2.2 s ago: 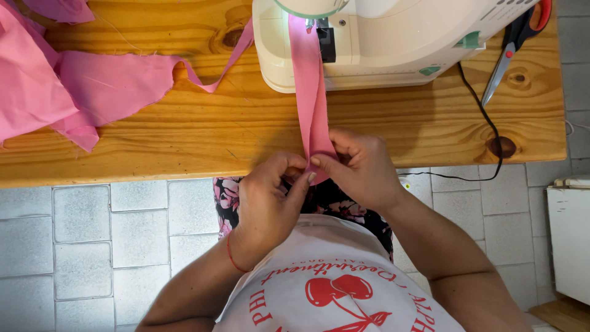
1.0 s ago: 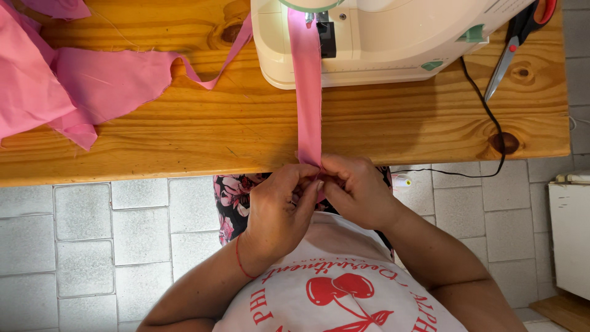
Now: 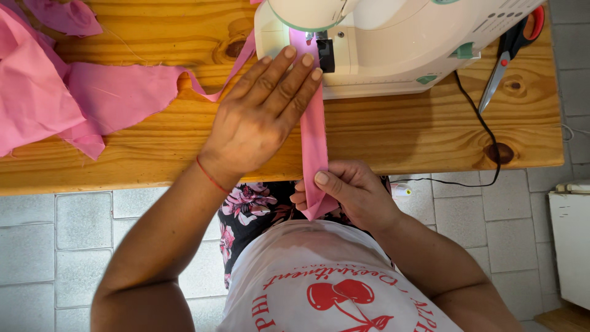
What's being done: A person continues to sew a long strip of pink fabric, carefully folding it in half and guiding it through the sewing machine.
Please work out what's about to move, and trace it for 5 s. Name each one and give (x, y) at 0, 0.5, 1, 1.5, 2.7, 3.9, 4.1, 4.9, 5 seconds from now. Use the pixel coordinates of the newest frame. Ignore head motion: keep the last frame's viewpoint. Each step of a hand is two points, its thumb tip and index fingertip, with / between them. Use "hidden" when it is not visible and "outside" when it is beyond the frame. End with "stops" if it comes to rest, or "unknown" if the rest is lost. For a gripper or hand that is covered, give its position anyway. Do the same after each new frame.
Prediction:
long pink fabric strip: (313, 109) (309, 76) (308, 96) (310, 101) (309, 74) (309, 69) stops
left hand: (298, 101)/(320, 73) (306, 126)/(324, 107) (305, 176)/(322, 153) (313, 182)/(325, 163) (289, 109)/(306, 64) (289, 111)/(308, 59) (291, 110)/(306, 59) (291, 105)/(305, 57) (290, 102)/(306, 56)
right hand: (316, 177)/(299, 185) (315, 179)/(298, 186) (321, 188)/(315, 200) (326, 80)/(301, 65) (297, 131)/(284, 125) (295, 125)/(283, 119) stops

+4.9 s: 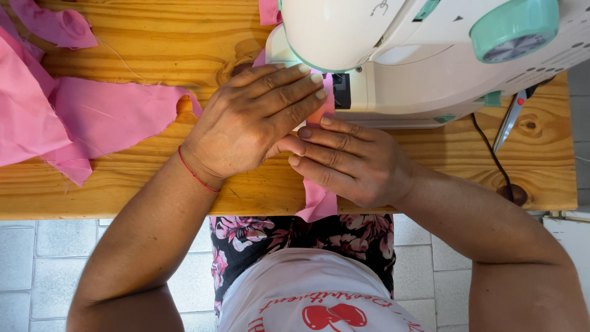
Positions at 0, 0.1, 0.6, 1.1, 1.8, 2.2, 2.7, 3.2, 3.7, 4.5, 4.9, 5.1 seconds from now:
long pink fabric strip: (324, 108) (324, 108) (325, 109) (324, 107) (326, 108) (323, 107) (324, 107) (324, 109) (324, 108) (322, 120) stops
left hand: (303, 149)/(320, 95) (302, 147)/(321, 93) (303, 157)/(321, 95) (302, 154)/(318, 93) (302, 155)/(322, 94) (305, 148)/(320, 86) (306, 141)/(322, 91) (305, 149)/(324, 93) (307, 141)/(325, 87) (327, 183)/(314, 159) (313, 193)/(307, 186) (316, 195)/(311, 194)
right hand: (305, 164)/(292, 159) (302, 161)/(292, 158) (305, 164)/(292, 160) (303, 162)/(293, 159) (306, 165)/(292, 160) (306, 166)/(293, 160) (304, 163)/(293, 158) (304, 164)/(294, 160) (304, 163)/(294, 159) (327, 171)/(319, 162) (344, 165)/(352, 135) (322, 174)/(324, 151)

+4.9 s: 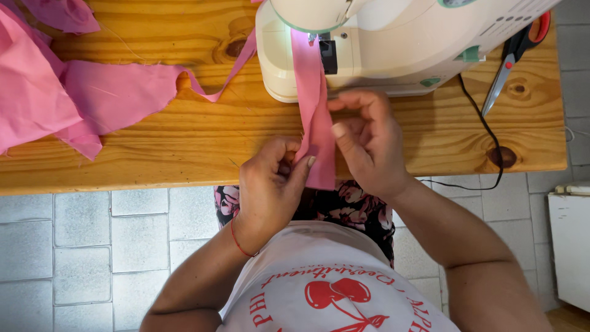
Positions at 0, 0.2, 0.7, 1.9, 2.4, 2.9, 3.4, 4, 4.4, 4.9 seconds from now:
long pink fabric strip: (311, 85) (310, 85) (309, 85) (311, 86) (313, 79) (309, 80) (311, 100) (307, 65) (313, 73) (311, 73)
left hand: (309, 159)/(302, 152) (311, 160)/(305, 158) (314, 161)/(314, 157) (308, 173)/(318, 161) (310, 127)/(328, 107) (313, 140)/(324, 121) (308, 156)/(326, 134) (308, 168)/(322, 155) (301, 119)/(307, 64) (296, 115)/(305, 64)
right hand: (335, 128)/(342, 99) (316, 140)/(317, 119) (313, 145)/(306, 136) (323, 144)/(318, 145) (321, 140)/(317, 139) (325, 153)/(320, 153) (309, 75)/(284, 65) (305, 127)/(291, 113) (305, 133)/(292, 126) (299, 126)/(291, 124)

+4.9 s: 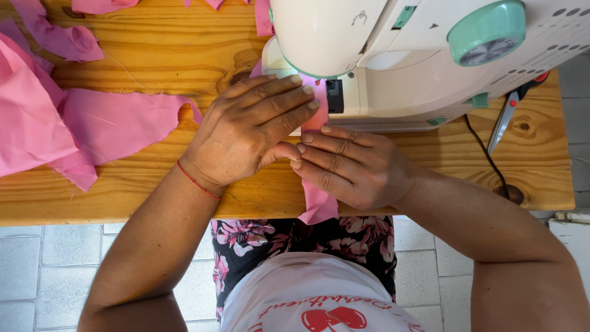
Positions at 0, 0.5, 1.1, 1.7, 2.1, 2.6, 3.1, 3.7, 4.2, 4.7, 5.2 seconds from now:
left hand: (302, 160)/(312, 106) (300, 154)/(314, 97) (303, 157)/(315, 104) (301, 158)/(317, 105) (303, 153)/(318, 104) (303, 154)/(318, 100) (304, 137)/(317, 102) (291, 115)/(318, 99) (289, 111)/(318, 93) (297, 113)/(321, 96) (297, 113)/(322, 96)

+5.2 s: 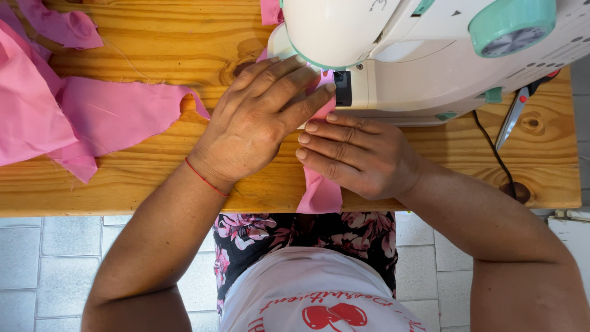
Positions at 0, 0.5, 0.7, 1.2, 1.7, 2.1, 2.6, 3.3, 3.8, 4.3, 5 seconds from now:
long pink fabric strip: (326, 107) (325, 105) (326, 104) (328, 106) (331, 106) (329, 111) (328, 110) (327, 108) (330, 108) (321, 116) (319, 121)
left hand: (303, 105)/(330, 87) (302, 101)/(329, 83) (301, 103)/(328, 80) (314, 111)/(326, 86) (311, 107)/(330, 80) (311, 106)/(332, 86) (309, 105)/(334, 87) (311, 97)/(332, 80) (308, 108)/(337, 88) (304, 161)/(323, 147) (317, 202)/(310, 193)
right hand: (312, 158)/(300, 156) (310, 158)/(302, 156) (309, 156)/(301, 155) (319, 158)/(310, 157) (324, 155)/(312, 154) (320, 162)/(305, 160) (311, 163)/(303, 162) (313, 165)/(304, 162) (303, 161)/(299, 160) (336, 156)/(344, 119) (313, 192)/(317, 188)

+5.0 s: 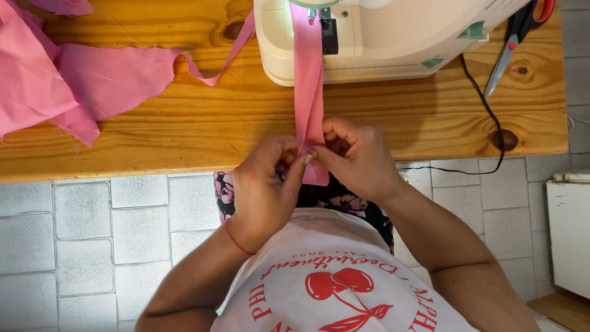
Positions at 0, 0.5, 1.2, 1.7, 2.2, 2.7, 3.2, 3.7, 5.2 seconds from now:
long pink fabric strip: (309, 74) (309, 74) (310, 73) (314, 72) (315, 82) (307, 59) (308, 62) (310, 90) (311, 45)
left hand: (311, 154)/(303, 144) (312, 161)/(313, 152) (317, 167)/(319, 151) (292, 110)/(301, 77) (302, 63)/(324, 44) (311, 121)/(326, 105) (307, 149)/(325, 128) (309, 164)/(328, 143) (286, 87)/(304, 36)
right hand: (307, 147)/(311, 143) (308, 149)/(313, 150) (315, 139)/(312, 157) (322, 134)/(331, 155) (319, 136)/(323, 157) (314, 140)/(314, 157) (323, 76)/(319, 55) (304, 50)/(274, 45) (288, 103)/(283, 100)

